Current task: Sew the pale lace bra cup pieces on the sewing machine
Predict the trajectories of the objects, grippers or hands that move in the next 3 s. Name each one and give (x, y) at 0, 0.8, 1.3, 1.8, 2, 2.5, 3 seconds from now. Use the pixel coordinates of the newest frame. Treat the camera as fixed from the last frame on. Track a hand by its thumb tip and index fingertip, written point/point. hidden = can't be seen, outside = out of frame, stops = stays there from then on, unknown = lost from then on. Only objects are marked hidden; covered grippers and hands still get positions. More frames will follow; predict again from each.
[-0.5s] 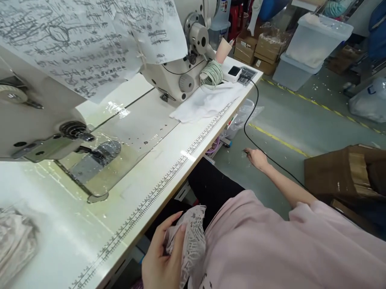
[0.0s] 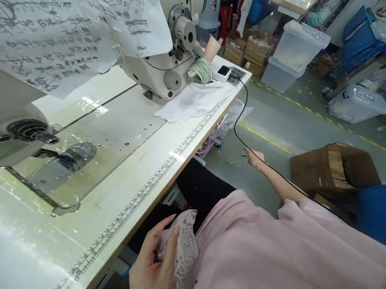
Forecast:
pale lace bra cup piece: (183, 245) (171, 234) (176, 218) (167, 215) (170, 219) (171, 220) (147, 230)
green thread snips: (247, 153) (186, 197) (183, 190) (188, 190) (189, 190) (194, 190) hidden
left hand: (178, 228)/(171, 223) (150, 235)/(148, 223) (173, 235)/(178, 227) (167, 230)/(162, 216) (168, 230)/(159, 213) (162, 232)/(151, 215) (124, 245)/(104, 237)
right hand: (247, 157)/(244, 152) (170, 210)/(173, 206) (168, 201)/(173, 199) (176, 221)/(168, 225) (173, 221)/(165, 224) (182, 199)/(186, 201) unknown

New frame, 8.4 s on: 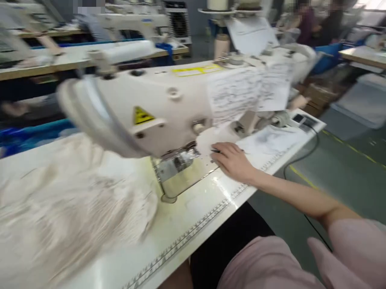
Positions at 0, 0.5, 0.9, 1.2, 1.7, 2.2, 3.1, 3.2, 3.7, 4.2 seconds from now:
green thread snips: (217, 150) (222, 144) (231, 151) stops
small silver bobbin: hidden hidden outside outside (249, 143) (257, 154) (257, 154) hidden hidden hidden
dark metal bobbin case: hidden hidden outside outside (258, 145) (256, 145) (246, 138) (247, 142) (244, 153) (245, 153)

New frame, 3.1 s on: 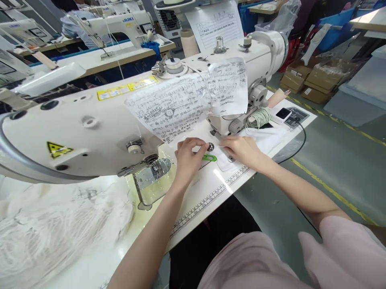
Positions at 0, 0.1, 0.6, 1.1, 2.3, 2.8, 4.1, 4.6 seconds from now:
small silver bobbin: (232, 158) hidden hidden hidden hidden hidden (233, 152) (251, 138)
dark metal bobbin case: (210, 147) (209, 153) (208, 164) (209, 166) (220, 183) (222, 180) (222, 163) (219, 166)
left hand: (207, 145)/(207, 149) (207, 150)/(207, 153) (204, 161)/(205, 165) (204, 165)/(206, 169) (216, 180)/(215, 183) (218, 179)/(217, 183) (221, 160)/(219, 163) (221, 171)/(223, 173)
right hand: (226, 145)/(221, 147) (221, 146)/(218, 148) (238, 157)/(232, 158) (231, 161)/(226, 159) (218, 160)/(227, 163) (235, 156)/(232, 157) (233, 155)/(234, 155) (255, 130)/(251, 140)

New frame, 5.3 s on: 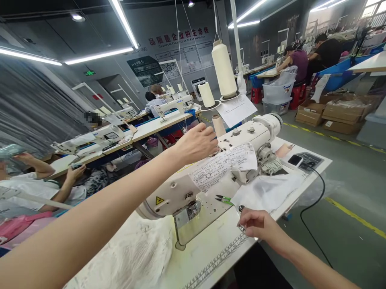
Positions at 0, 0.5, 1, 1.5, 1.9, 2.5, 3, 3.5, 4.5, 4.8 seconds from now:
small silver bobbin: (243, 228) (275, 193) hidden hidden hidden hidden hidden hidden (227, 172) (225, 178)
left hand: (222, 148)/(210, 153) (212, 99)/(193, 108) (244, 195)/(241, 204) (227, 186)/(228, 201) (217, 190)/(226, 203) (246, 195)/(246, 205) (223, 180)/(229, 193) (218, 174)/(226, 191) (222, 162)/(234, 179) (221, 168)/(231, 182)
right hand: (244, 234)/(239, 227) (278, 199)/(271, 193) (210, 147)/(212, 144) (209, 153)/(209, 148) (222, 140)/(231, 137) (241, 141)/(248, 145) (202, 157)/(204, 161) (216, 143)/(218, 146) (215, 139)/(216, 142) (203, 151)/(203, 154)

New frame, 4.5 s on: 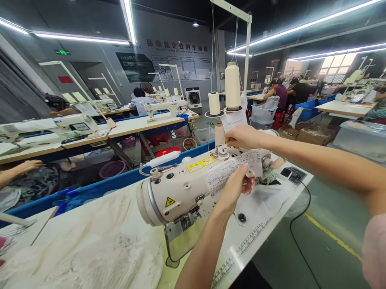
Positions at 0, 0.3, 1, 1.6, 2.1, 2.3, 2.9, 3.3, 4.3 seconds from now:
small silver bobbin: (250, 173) (249, 178) (233, 167) (234, 178) (230, 153) (243, 154) (224, 170) (221, 174) (220, 174)
left hand: (248, 163)/(254, 180) (249, 168)/(252, 183) (234, 158)/(239, 168) (232, 168)/(239, 182) (226, 150)/(235, 153) (241, 149)/(249, 153) (222, 166)/(229, 170) (219, 169)/(226, 173) (218, 171)/(225, 173)
right hand: (230, 143)/(229, 146) (220, 152)/(219, 156) (220, 146)/(219, 150) (228, 152)/(222, 154) (218, 144)/(218, 147) (231, 144)/(230, 146) (225, 143)/(214, 148) (227, 144)/(220, 149) (230, 204)/(227, 197)

